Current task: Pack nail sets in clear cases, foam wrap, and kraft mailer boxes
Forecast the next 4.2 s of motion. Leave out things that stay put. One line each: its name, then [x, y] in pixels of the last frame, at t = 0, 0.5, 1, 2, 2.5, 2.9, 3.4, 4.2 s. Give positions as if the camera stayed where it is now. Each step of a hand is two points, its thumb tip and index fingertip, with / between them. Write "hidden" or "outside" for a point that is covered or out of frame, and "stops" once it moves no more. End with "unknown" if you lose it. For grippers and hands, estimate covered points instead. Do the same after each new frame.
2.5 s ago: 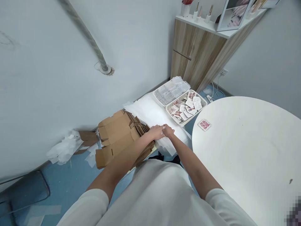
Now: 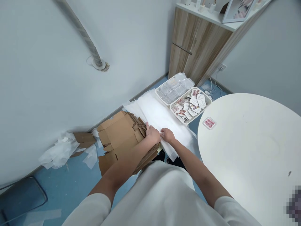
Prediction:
white foam wrap sheet: [156, 114] [156, 114] [156, 114] [156, 114] [156, 115] [155, 115] [160, 114] [261, 169]
left hand: [161, 139]/[157, 134] [163, 139]/[158, 127] [163, 141]/[157, 133] [163, 143]/[161, 131] [166, 137]/[159, 130] [162, 135]/[162, 133] [172, 135]/[168, 125] [299, 187]/[295, 177]
right hand: [160, 135]/[160, 133] [165, 131]/[166, 133] [162, 137]/[162, 133] [165, 133]/[166, 136] [165, 130]/[166, 133] [166, 129]/[167, 132] [182, 120]/[179, 122] unknown

